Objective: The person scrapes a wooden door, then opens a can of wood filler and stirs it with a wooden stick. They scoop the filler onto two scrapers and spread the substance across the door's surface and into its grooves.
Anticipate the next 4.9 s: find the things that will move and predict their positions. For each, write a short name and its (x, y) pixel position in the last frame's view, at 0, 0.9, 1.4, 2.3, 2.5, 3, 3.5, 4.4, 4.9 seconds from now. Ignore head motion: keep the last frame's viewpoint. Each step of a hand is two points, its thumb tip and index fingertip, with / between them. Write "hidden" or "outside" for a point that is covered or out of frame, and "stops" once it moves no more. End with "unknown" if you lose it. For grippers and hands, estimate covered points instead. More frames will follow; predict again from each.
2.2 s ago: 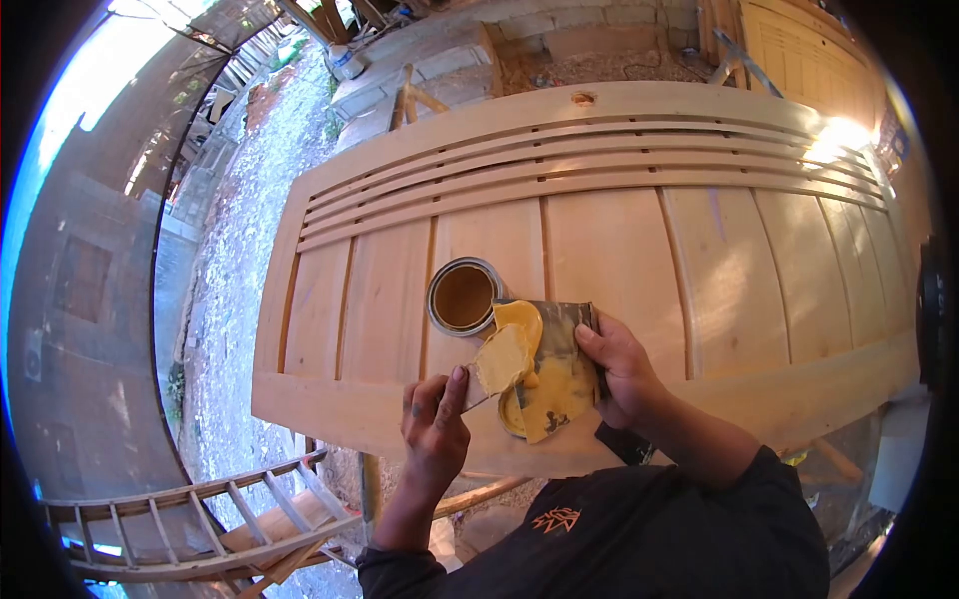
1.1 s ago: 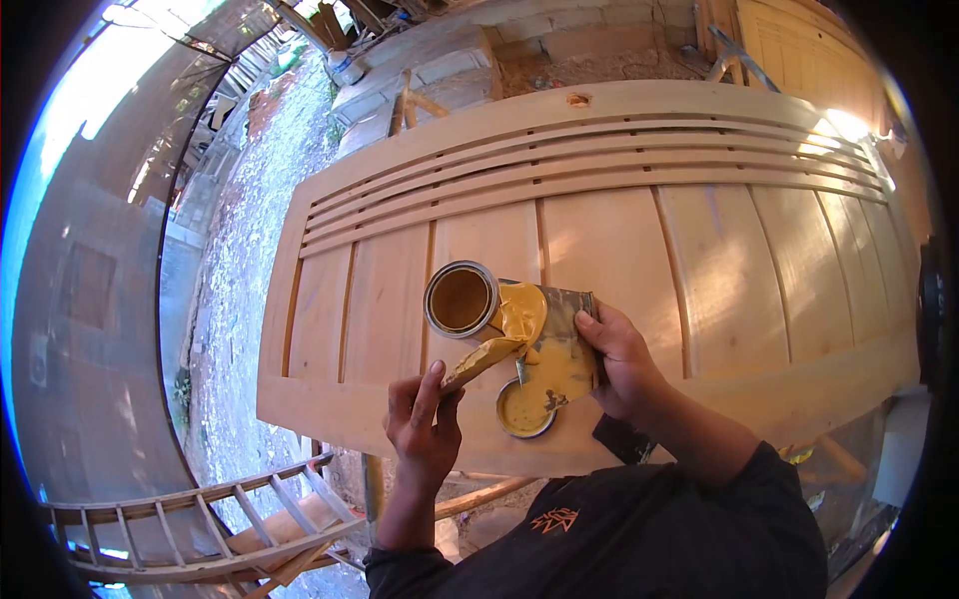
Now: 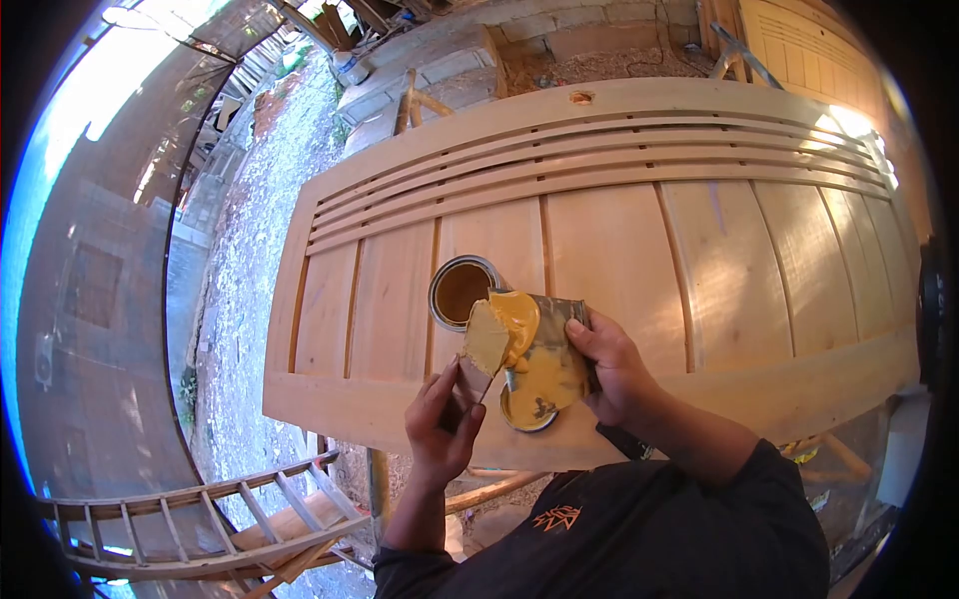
wooden stirring stick: (477, 364) (460, 388) (483, 401) (476, 376) (481, 383) (450, 381) (489, 375) (475, 378) (483, 373)
metal scraper with yellow filler: (539, 350) (552, 353) (548, 370) (549, 370) (560, 365) (559, 364) (560, 370) (588, 363) (602, 365)
left hand: (482, 406)/(458, 359) (436, 403)/(474, 375) (463, 422)/(482, 393) (460, 389)/(477, 399) (459, 394)/(464, 403) (453, 397)/(457, 388) (489, 400)/(477, 363) (472, 407)/(462, 370) (472, 403)/(472, 364)
right hand: (572, 318)/(544, 311) (583, 325)/(561, 313) (579, 336)/(555, 326) (580, 332)/(554, 319) (593, 327)/(566, 314) (590, 332)/(567, 320) (592, 336)/(567, 323) (623, 327)/(599, 308) (642, 323)/(615, 301)

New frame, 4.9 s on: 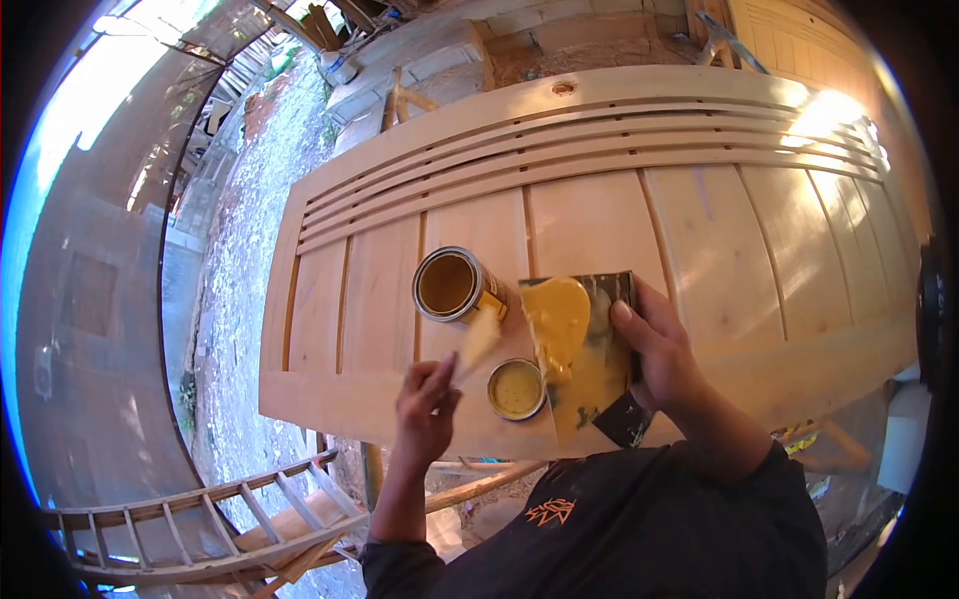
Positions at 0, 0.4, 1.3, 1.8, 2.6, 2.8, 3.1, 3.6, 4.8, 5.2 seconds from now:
wooden stirring stick: (466, 361) (482, 370) (469, 373) (485, 368) (499, 375) (456, 375) (470, 400) (505, 396) (496, 411) (489, 411)
metal scraper with yellow filler: (578, 347) (565, 346) (569, 345) (573, 346) (589, 354) (592, 344) (583, 352) (584, 352) (577, 370) (582, 370)
left hand: (456, 391)/(454, 352) (465, 405)/(465, 366) (454, 417)/(451, 376) (469, 407)/(469, 368) (474, 412)/(483, 378) (450, 405)/(452, 384) (455, 410)/(475, 413) (489, 411)/(494, 428) (478, 425)/(481, 442) (470, 425)/(476, 440)
right hand: (617, 304)/(590, 283) (600, 312)/(582, 298) (604, 318)/(588, 309) (606, 321)/(590, 310) (625, 329)/(608, 314) (630, 318)/(610, 300) (618, 323)/(596, 303) (622, 326)/(602, 308) (611, 342)/(593, 325) (618, 340)/(597, 319)

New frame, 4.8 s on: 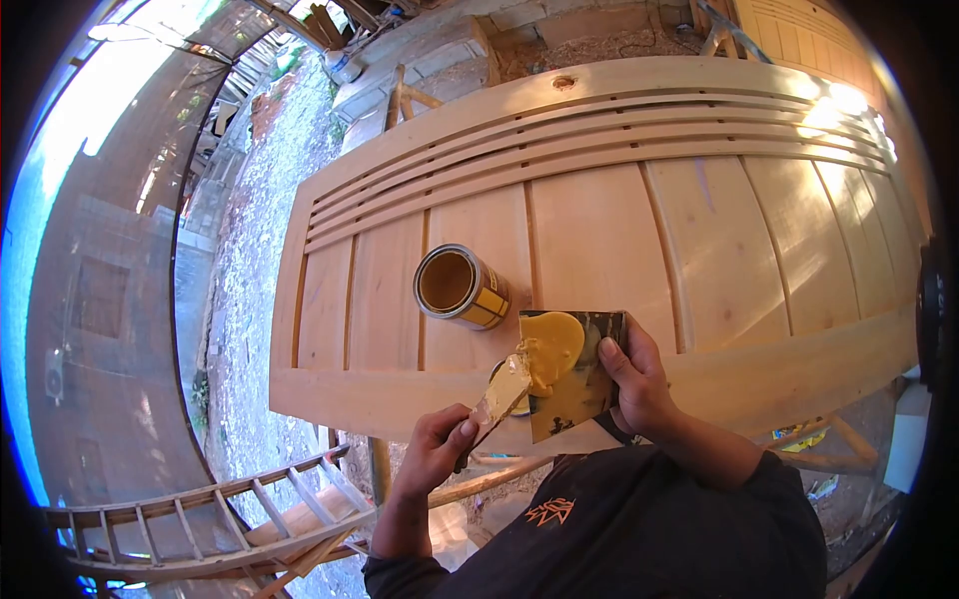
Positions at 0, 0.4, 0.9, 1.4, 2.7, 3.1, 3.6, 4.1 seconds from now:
wooden stirring stick: (491, 407) (484, 407) (471, 386) (515, 374) (469, 327) (376, 303) (409, 274) (413, 279)
metal scraper with yellow filler: (569, 367) (574, 368) (584, 353) (582, 344) (713, 368) (707, 366) (691, 363) (696, 371)
round metal can lid: (517, 397) (517, 397) (517, 397) (517, 397) (502, 357) (432, 291) (443, 280) (447, 278)
left hand: (473, 421)/(478, 438) (465, 420)/(473, 435) (467, 407)/(468, 397) (495, 413)/(497, 376) (522, 388)/(490, 340) (444, 312)/(400, 277) (461, 306)/(421, 279) (461, 310)/(423, 282)
right hand: (604, 340)/(586, 322) (610, 337)/(589, 316) (620, 330)/(599, 310) (621, 325)/(607, 308) (743, 358)/(732, 337) (735, 359)/(725, 334) (719, 356)/(705, 331) (723, 366)/(711, 341)

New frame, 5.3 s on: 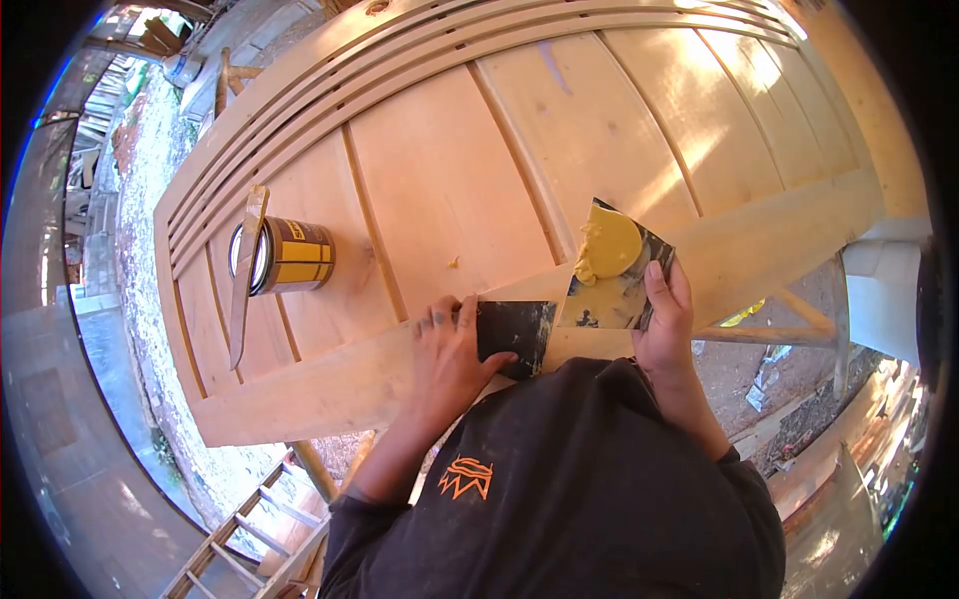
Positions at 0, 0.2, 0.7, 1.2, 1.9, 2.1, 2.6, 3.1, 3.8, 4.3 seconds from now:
metal scraper with yellow filler: (613, 270) (609, 275) (624, 277) (640, 272) (626, 268) (625, 268) (621, 269) (623, 267) hidden hidden
black metal scraper: (514, 335) (516, 335) (512, 336) (502, 346) (453, 324) (456, 320) (449, 325) (449, 337) (446, 328) (407, 241)
left hand: (499, 354)/(471, 303) (514, 359)/(485, 304) (501, 357)/(474, 297) (470, 351)/(458, 308) (436, 326)/(430, 316) (438, 324)/(441, 311) (434, 338)/(452, 334) (462, 375)/(461, 350) (442, 349)/(462, 326) (409, 228)/(412, 218)
right hand: (656, 262)/(637, 239) (649, 267)/(633, 244) (666, 274)/(651, 245) (679, 270)/(665, 244) (664, 264)/(650, 238) stops

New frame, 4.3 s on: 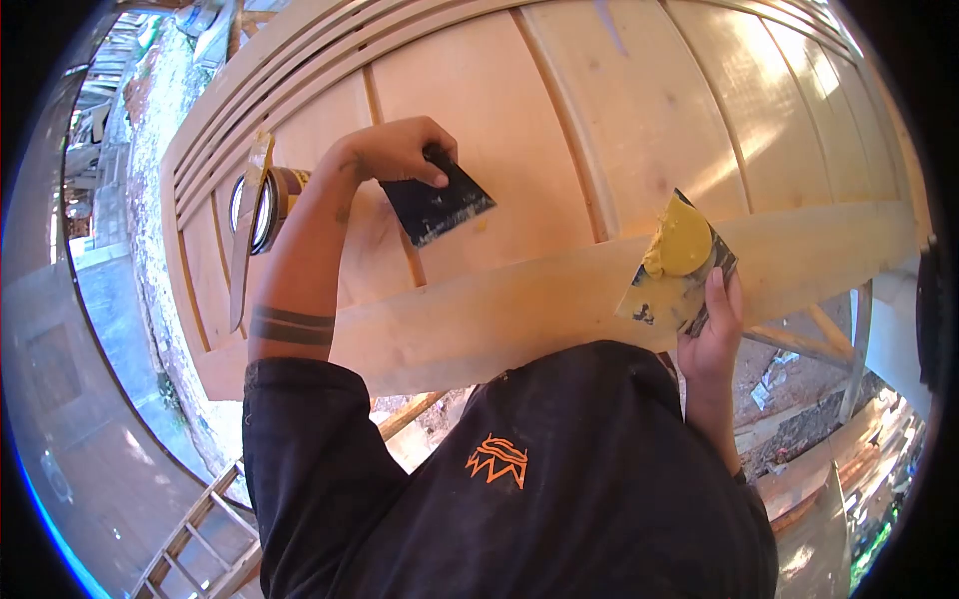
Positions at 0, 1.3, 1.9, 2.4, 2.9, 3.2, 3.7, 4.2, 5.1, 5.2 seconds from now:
metal scraper with yellow filler: hidden (704, 154) (666, 141) (655, 125) (652, 125) (648, 156) (654, 223) (631, 262) (625, 284) (622, 280)
black metal scraper: (437, 199) (484, 205) (551, 232) (583, 246) (540, 223) (561, 167) (539, 218) (557, 250) (513, 289) (511, 285)
left hand: (440, 185)/(444, 173) (475, 213)/(489, 199) (571, 262)/(576, 233) (553, 258)/(587, 239) (524, 254)/(562, 217) (557, 210)/(593, 180) (520, 245)/(551, 192) (513, 308)/(569, 260) (531, 357)/(563, 322) (531, 353)/(548, 316)

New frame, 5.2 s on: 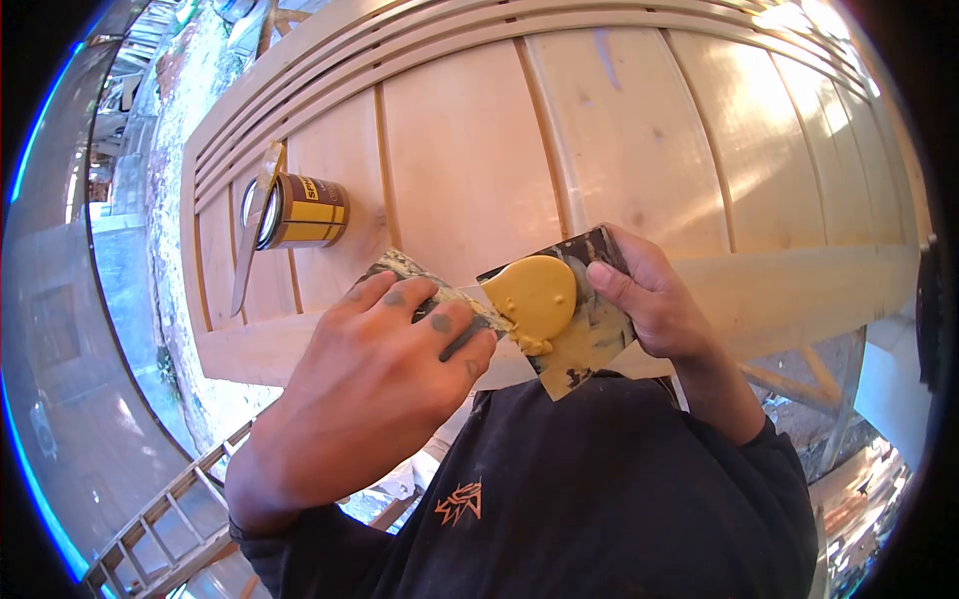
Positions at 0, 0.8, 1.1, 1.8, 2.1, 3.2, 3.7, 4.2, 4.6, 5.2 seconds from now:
metal scraper with yellow filler: (556, 308) (572, 238) (558, 250) (559, 267) (557, 265) (568, 241) (567, 247) (584, 233) (599, 230) (638, 159)
black metal scraper: (436, 304) (462, 294) (421, 296) (458, 286) (451, 283) (489, 277) (460, 298) (465, 304) (490, 273) (494, 261)
left hand: (446, 363)/(466, 334) (465, 330)/(484, 307) (410, 354)/(458, 311) (440, 332)/(497, 293) (433, 332)/(486, 298) (438, 333)/(499, 296) (462, 328)/(479, 315) (445, 355)/(486, 317) (481, 333)/(539, 295) (489, 302)/(530, 261)
right hand: (590, 267)/(566, 257) (618, 201)/(585, 188) (603, 213)/(579, 206) (600, 233)/(585, 229) (601, 232)/(586, 231) (614, 207)/(591, 198) (606, 218)/(582, 207) (624, 210)/(605, 201) (638, 216)/(621, 209) (677, 157)/(666, 151)

